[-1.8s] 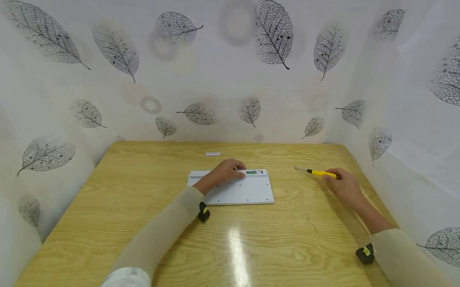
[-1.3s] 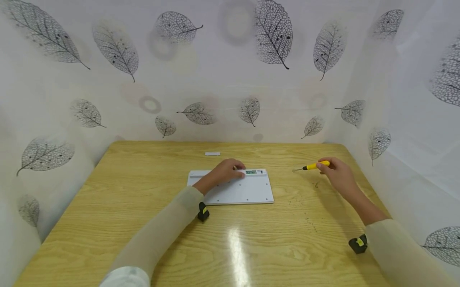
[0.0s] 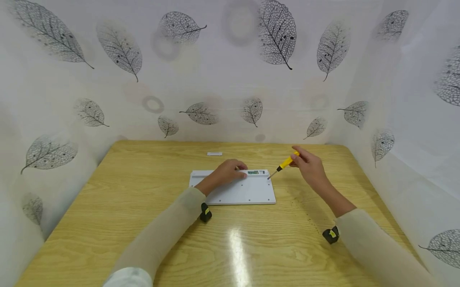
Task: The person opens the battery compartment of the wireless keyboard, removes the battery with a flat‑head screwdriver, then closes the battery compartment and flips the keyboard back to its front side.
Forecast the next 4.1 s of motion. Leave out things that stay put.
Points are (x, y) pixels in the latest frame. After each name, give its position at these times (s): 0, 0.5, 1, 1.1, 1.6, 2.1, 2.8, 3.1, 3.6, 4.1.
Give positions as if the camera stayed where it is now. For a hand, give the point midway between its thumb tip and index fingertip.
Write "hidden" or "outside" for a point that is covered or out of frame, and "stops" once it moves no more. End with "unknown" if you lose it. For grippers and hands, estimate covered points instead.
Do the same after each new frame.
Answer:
yellow flat-head screwdriver: (284, 164) (278, 161) (272, 160) (272, 159) (267, 159) (263, 160) (277, 162) (280, 166) stops
right hand: (292, 151) (285, 149) (277, 149) (276, 148) (269, 148) (262, 150) (285, 152) (290, 158) (290, 163) (291, 162)

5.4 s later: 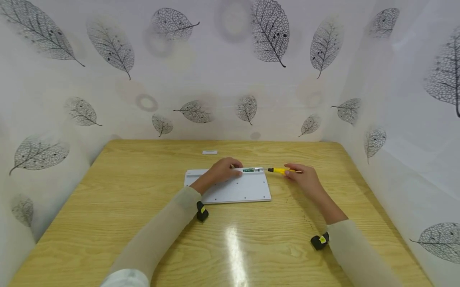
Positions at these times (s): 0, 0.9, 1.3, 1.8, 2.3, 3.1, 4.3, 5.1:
yellow flat-head screwdriver: (278, 171) (294, 169) (308, 172) (317, 176) (318, 179) (315, 179) hidden (314, 180)
right hand: (285, 168) (301, 174) (314, 177) (322, 181) (321, 185) (317, 184) (289, 167) (261, 169)

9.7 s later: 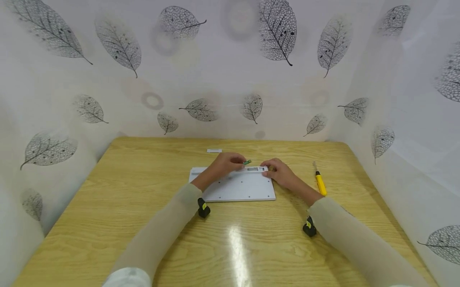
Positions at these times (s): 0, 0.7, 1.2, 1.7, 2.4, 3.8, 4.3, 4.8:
green battery: (247, 163) (231, 159) (217, 157) stops
left hand: (246, 164) (229, 161) (217, 158) (212, 158) (213, 158) (214, 155) (214, 149) (216, 150)

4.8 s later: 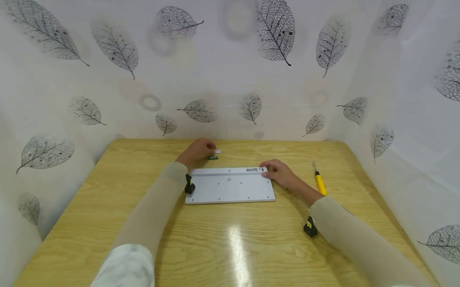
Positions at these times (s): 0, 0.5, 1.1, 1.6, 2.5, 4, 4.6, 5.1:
white battery cover: (216, 151) (216, 152) (215, 150) (227, 152) (252, 166) (255, 169) stops
left hand: (215, 151) (215, 152) (213, 150) (225, 152) (251, 165) (256, 168) stops

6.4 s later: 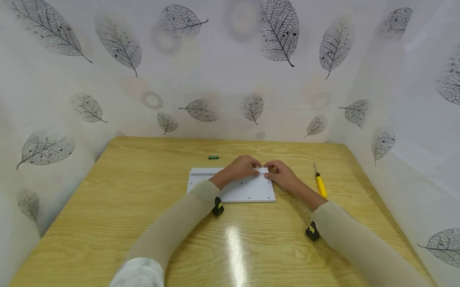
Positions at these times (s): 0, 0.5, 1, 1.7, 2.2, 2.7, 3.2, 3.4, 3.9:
white wireless keyboard: (231, 185) (231, 185) (231, 185) (232, 183) (234, 178) (238, 173) (244, 169) (247, 167) (251, 164)
left hand: (260, 170) (266, 171) (269, 172) (269, 166) (269, 157) (267, 147) (271, 137) (271, 133) (273, 124)
right hand: (264, 171) (272, 182) (275, 191) (276, 190) (277, 183) (277, 173) (282, 164) (284, 160) (288, 152)

